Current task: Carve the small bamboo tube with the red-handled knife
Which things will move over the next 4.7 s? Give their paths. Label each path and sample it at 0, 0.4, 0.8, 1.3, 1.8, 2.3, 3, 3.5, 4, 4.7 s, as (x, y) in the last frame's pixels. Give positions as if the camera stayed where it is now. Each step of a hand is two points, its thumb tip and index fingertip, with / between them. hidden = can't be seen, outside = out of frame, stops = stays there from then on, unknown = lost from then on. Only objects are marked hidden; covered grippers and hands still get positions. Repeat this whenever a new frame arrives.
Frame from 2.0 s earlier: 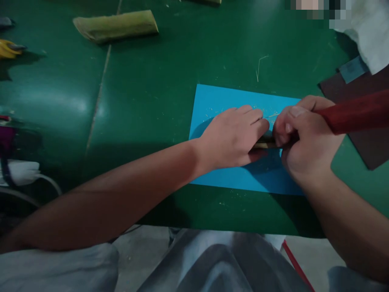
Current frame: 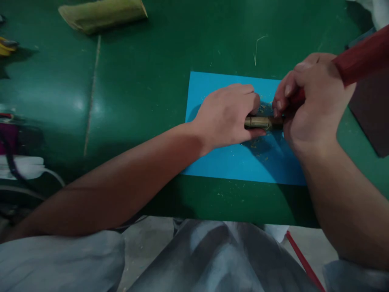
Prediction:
red-handled carving knife: (343, 69) (344, 76) (347, 76) (339, 80) (344, 80) (347, 76) (345, 71) (354, 68) (356, 69) (369, 67)
right hand: (288, 79)/(306, 95) (290, 77)/(290, 89) (299, 75)/(292, 91) (324, 58)/(293, 84) (324, 48)/(294, 76) (332, 39)/(304, 82) (369, 4)/(292, 85) (288, 68)/(291, 83) (271, 71)/(288, 94) (367, 8)/(303, 75)

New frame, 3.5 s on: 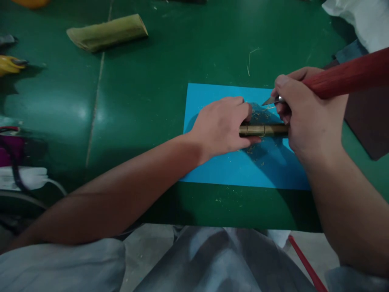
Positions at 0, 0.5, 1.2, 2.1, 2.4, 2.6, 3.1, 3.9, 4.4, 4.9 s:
red-handled carving knife: (334, 81) (336, 83) (344, 83) (350, 92) (351, 92) (351, 92) (337, 94) (327, 89) stops
right hand: (276, 80)/(280, 94) (261, 83)/(278, 104) (337, 34)/(288, 89) (331, 71)/(291, 100) unknown

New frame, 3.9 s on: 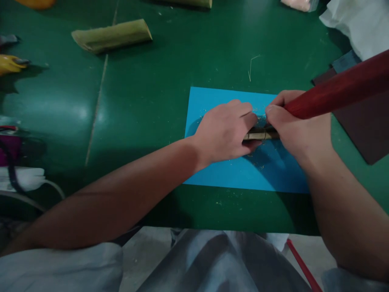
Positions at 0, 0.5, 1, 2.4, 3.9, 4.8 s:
red-handled carving knife: (325, 97) (327, 94) (325, 94) (317, 97) (324, 105) (326, 105)
right hand: (267, 109)/(278, 121) (268, 108)/(276, 121) (268, 106)/(275, 121) (251, 95)/(276, 118) (273, 97)/(276, 113) (275, 95)/(279, 112)

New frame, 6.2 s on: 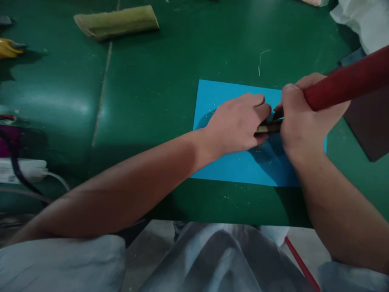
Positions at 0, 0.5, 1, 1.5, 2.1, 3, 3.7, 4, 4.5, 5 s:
red-handled carving knife: (334, 88) (340, 83) (334, 82) (336, 83) (331, 77) (333, 82) (330, 78) (362, 93) (370, 92) outside
left hand: (263, 131)/(262, 120) (263, 129)/(259, 121) (261, 129)/(260, 122) (261, 129)/(260, 121) (259, 129)/(258, 122) (260, 127)/(258, 120) (260, 130)/(256, 123) (259, 130)/(256, 122) (259, 129)/(252, 123) (260, 128)/(252, 124)
right hand: (284, 81)/(290, 101) (297, 69)/(297, 97) (286, 80)/(296, 101) (293, 71)/(293, 96) (285, 83)/(295, 101) (288, 72)/(291, 94) (282, 83)/(293, 97) (356, 64)/(335, 98) outside/(353, 107) outside/(381, 92)

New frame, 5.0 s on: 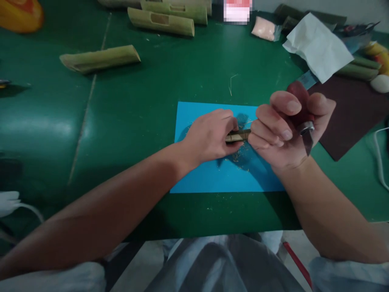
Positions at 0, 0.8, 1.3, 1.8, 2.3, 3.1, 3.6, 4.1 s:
red-handled carving knife: (302, 114) (301, 111) (299, 105) (302, 109) (290, 121) (191, 91) (195, 98) (205, 128)
left hand: (237, 139)/(230, 136) (237, 140)/(231, 135) (237, 142)/(233, 134) (238, 143)/(236, 131) (246, 158)/(247, 123) (186, 111)/(183, 81) (207, 103)/(192, 86) (221, 142)/(225, 119)
right hand: (300, 88)/(297, 114) (332, 73)/(279, 116) (257, 95)/(259, 110) (265, 98)/(259, 110) (249, 111)/(250, 117) (246, 127)/(251, 115) (249, 140)/(251, 132) (245, 148)/(240, 140)

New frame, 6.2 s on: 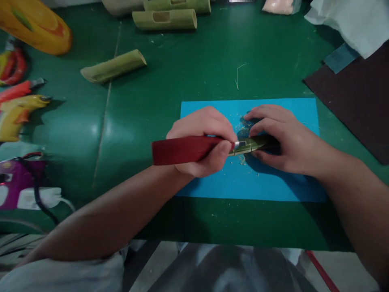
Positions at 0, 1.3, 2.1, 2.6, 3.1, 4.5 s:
red-handled carving knife: hidden (208, 146) (207, 148) (207, 149) (207, 149) (188, 147)
right hand: (254, 152)/(251, 141) (246, 152)/(248, 143) stops

